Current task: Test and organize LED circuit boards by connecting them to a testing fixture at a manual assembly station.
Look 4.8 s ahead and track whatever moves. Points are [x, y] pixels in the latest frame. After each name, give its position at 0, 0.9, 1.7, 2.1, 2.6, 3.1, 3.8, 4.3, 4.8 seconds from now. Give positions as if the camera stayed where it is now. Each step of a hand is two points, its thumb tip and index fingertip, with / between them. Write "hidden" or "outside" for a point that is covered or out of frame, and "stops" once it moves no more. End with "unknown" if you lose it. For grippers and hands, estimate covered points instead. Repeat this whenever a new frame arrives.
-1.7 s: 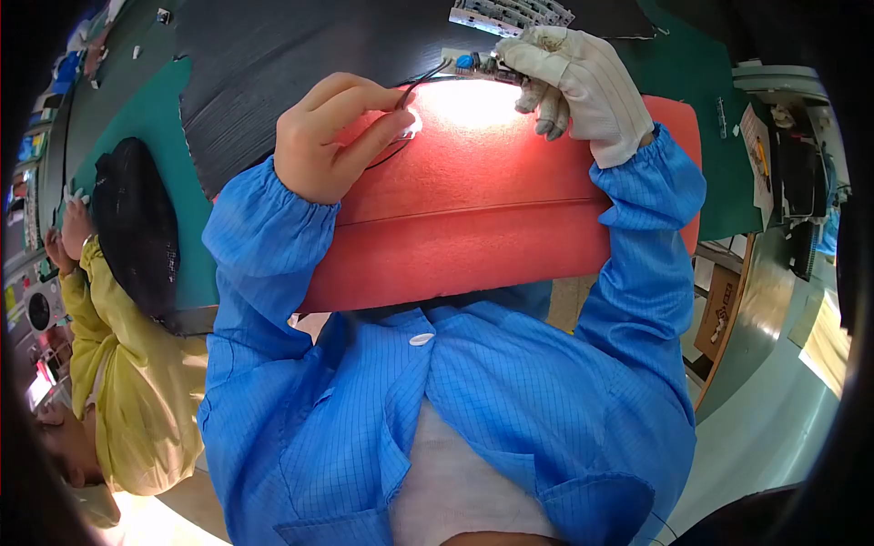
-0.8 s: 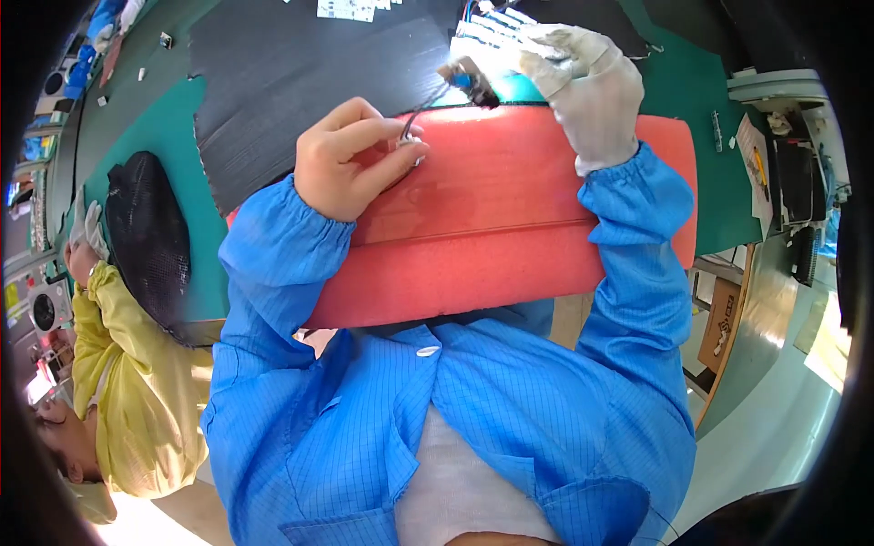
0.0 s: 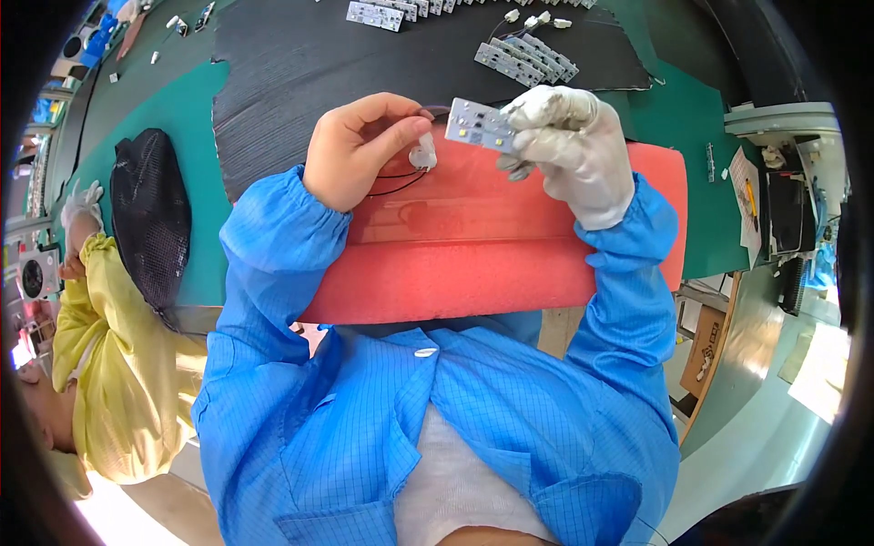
LED circuit board with wire lead: [482, 127] [507, 116] [505, 109] [497, 177] [154, 48] stops
LED circuit board with wire lead: [503, 63] [503, 63] [503, 63] [503, 63] [495, 64] [496, 129] [513, 141] [522, 132] [504, 118]
left hand: [418, 126]/[424, 120] [418, 148]/[425, 140] [414, 144]/[419, 130] [427, 155]/[425, 141] [257, 41]/[254, 32] [426, 132]/[434, 119] [437, 158]/[426, 144] [441, 153]/[427, 142] [432, 155]/[423, 142]
right hand: [523, 150]/[516, 124] [546, 131]/[536, 110] [550, 96]/[534, 112] [542, 83]/[547, 67] [531, 75]/[542, 66] [529, 148]/[522, 127] [527, 157]/[527, 123] [538, 154]/[542, 112] [541, 131]/[537, 102]

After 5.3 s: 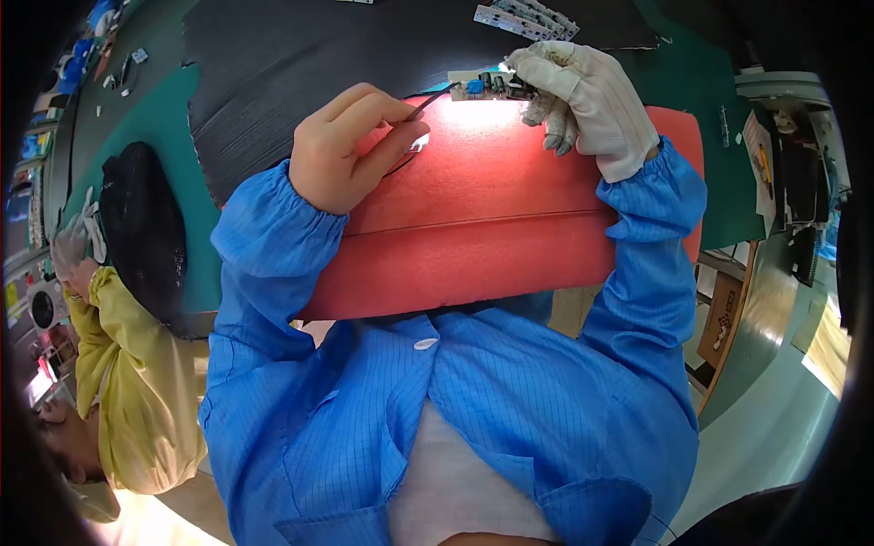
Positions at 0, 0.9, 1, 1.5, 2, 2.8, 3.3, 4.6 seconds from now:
LED circuit board with wire lead: [486, 86] [478, 92] [480, 95] [276, 15] [140, 12] [140, 12] hidden hidden
small bunch of LED circuit boards: [527, 19] [527, 19] [527, 19] [526, 54] [482, 61] [517, 116] [539, 100] [508, 56]
left hand: [408, 126]/[403, 116] [417, 141]/[412, 118] [413, 133]/[408, 115] [359, 69]/[381, 44] [431, 110]/[441, 93] [411, 132]/[402, 121] [414, 128]/[405, 113] [435, 97]/[438, 69]
right hand: [528, 61]/[515, 72] [537, 15]/outside [529, 20]/outside [559, 27]/[499, 23] [535, 30]/[475, 40] [537, 102]/[512, 69] [521, 47]/[524, 90] [556, 27]/[497, 13]

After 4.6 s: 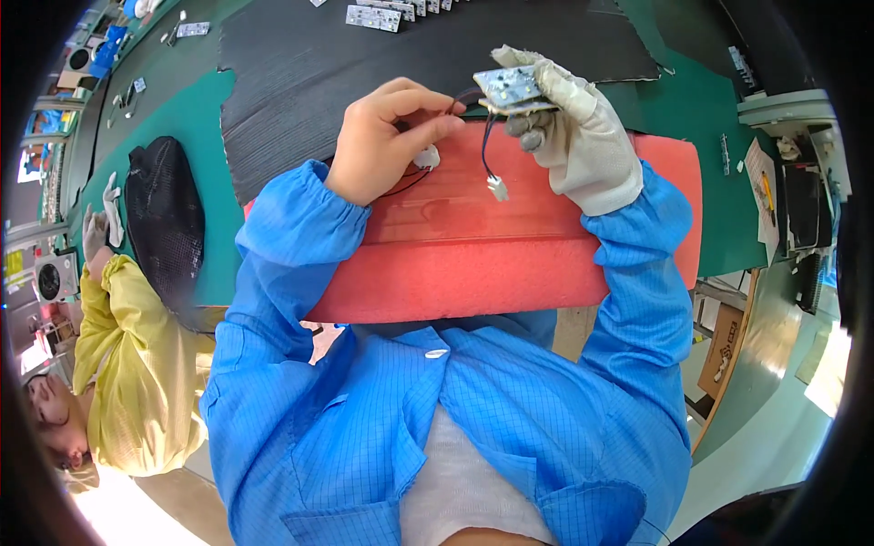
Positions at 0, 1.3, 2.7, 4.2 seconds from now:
small bunch of LED circuit boards: [513, 90] [538, 120] [543, 285] [525, 111]
left hand: [448, 125]/[451, 100] [425, 149]/[420, 134] [373, 327]/[378, 306] [370, 72]/[365, 39]
right hand: [555, 64]/[505, 50] [543, 74]/[530, 117] [507, 302]/[434, 209] [571, 99]/[518, 57]

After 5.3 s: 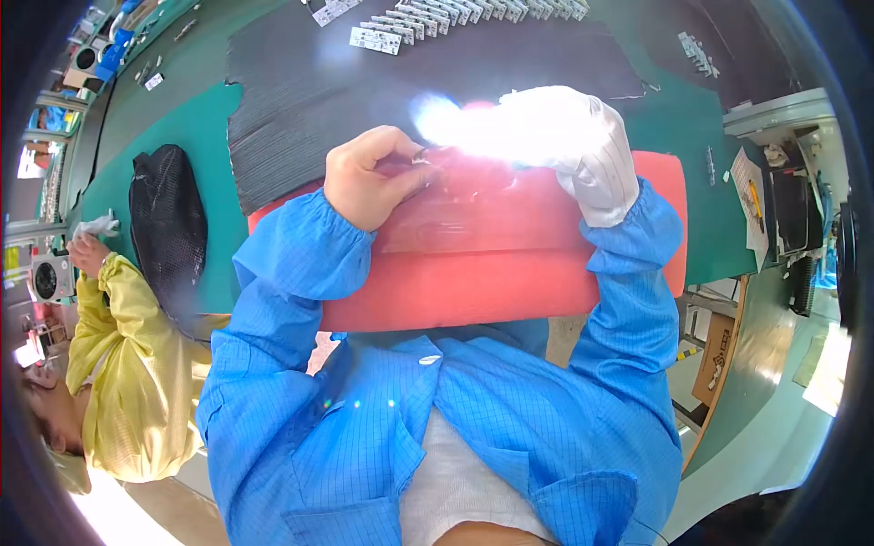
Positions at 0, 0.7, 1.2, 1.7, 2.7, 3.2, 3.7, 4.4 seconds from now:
small bunch of LED circuit boards: [498, 132] [501, 127] [516, 110] hidden hidden hidden hidden hidden
larger bunch of LED circuit boards: [696, 55] [696, 55] [696, 55] [696, 55] [696, 55] [696, 55] [658, 13] outside
left hand: [433, 174]/[411, 159] [436, 165]/[426, 147] [444, 161]/[444, 152] [252, 140]/[201, 133] [274, 127]/[271, 100] [274, 135]/[256, 104] [263, 158]/[251, 124] [260, 137]/[248, 110]
right hand: [526, 141]/[516, 101] [526, 110]/[513, 119] [552, 87]/[516, 106] [673, 145]/[637, 136] [614, 366]/[618, 366] [754, 214]/[746, 220] [661, 28]/[683, 33] [659, 3]/outside

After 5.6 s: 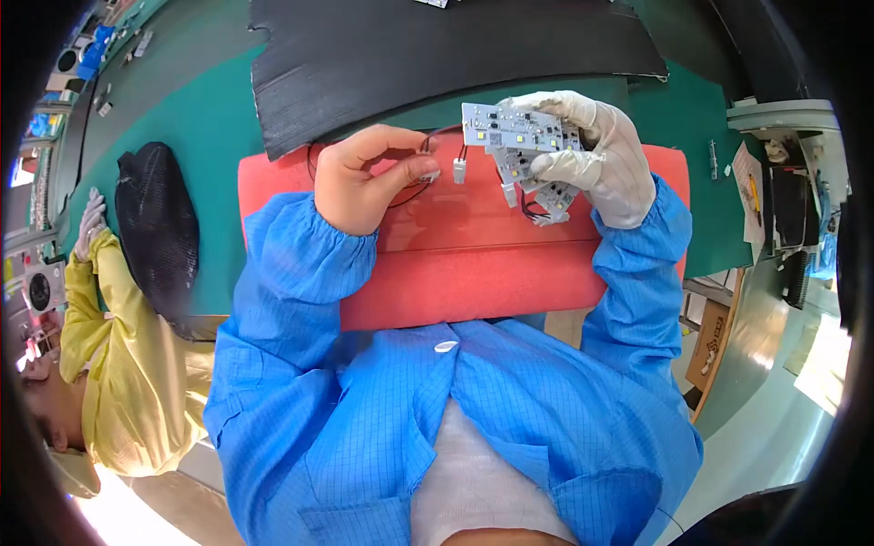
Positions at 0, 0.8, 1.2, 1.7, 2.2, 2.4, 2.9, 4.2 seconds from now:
larger bunch of LED circuit boards: [522, 143] [546, 157] [551, 152] [552, 110] [538, 144] [534, 133] [558, 153] [561, 103]
left hand: [428, 167]/[425, 148] [428, 166]/[426, 149] [429, 163]/[427, 137] [242, 51]/[249, 41] [435, 142]/[433, 132] [433, 150]/[424, 140] [438, 163]/[425, 148] [261, 54]/[268, 47]
right hand: [536, 174]/[511, 117] [540, 99]/[533, 147] [553, 80]/[538, 134] [583, 75]/[531, 70] [546, 99]/[502, 106] [545, 140]/[528, 106] [558, 138]/[535, 94] [600, 70]/[543, 62]

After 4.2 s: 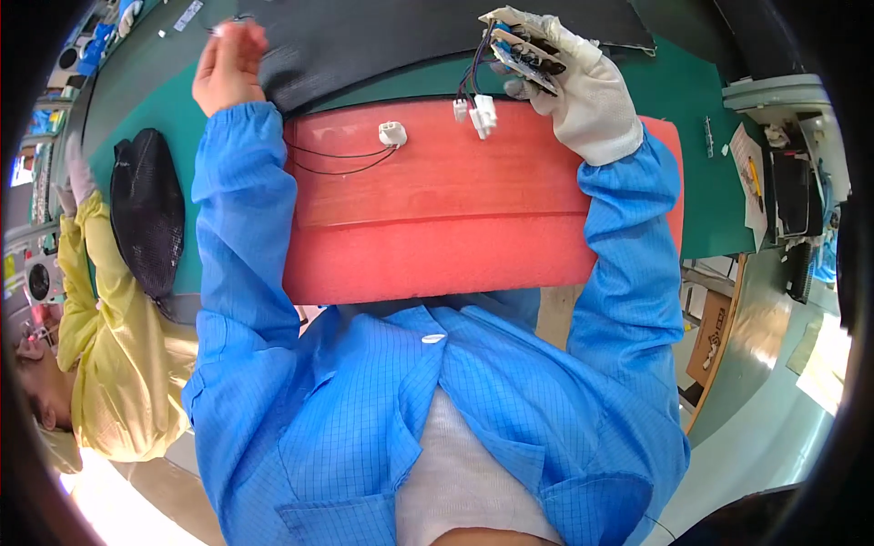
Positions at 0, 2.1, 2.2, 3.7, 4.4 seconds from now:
larger bunch of LED circuit boards: [523, 52] [527, 97] [530, 99] [485, 93] [525, 111]
left hand: [249, 33]/[255, 27] [388, 122]/[382, 101] [392, 125]/[386, 103] [390, 110]/[393, 98] [395, 121]/[395, 105]
right hand: [567, 22]/[509, 20] [521, 54]/[500, 70] [523, 52]/[501, 69] [492, 100]/[478, 66] [522, 80]/[499, 83]

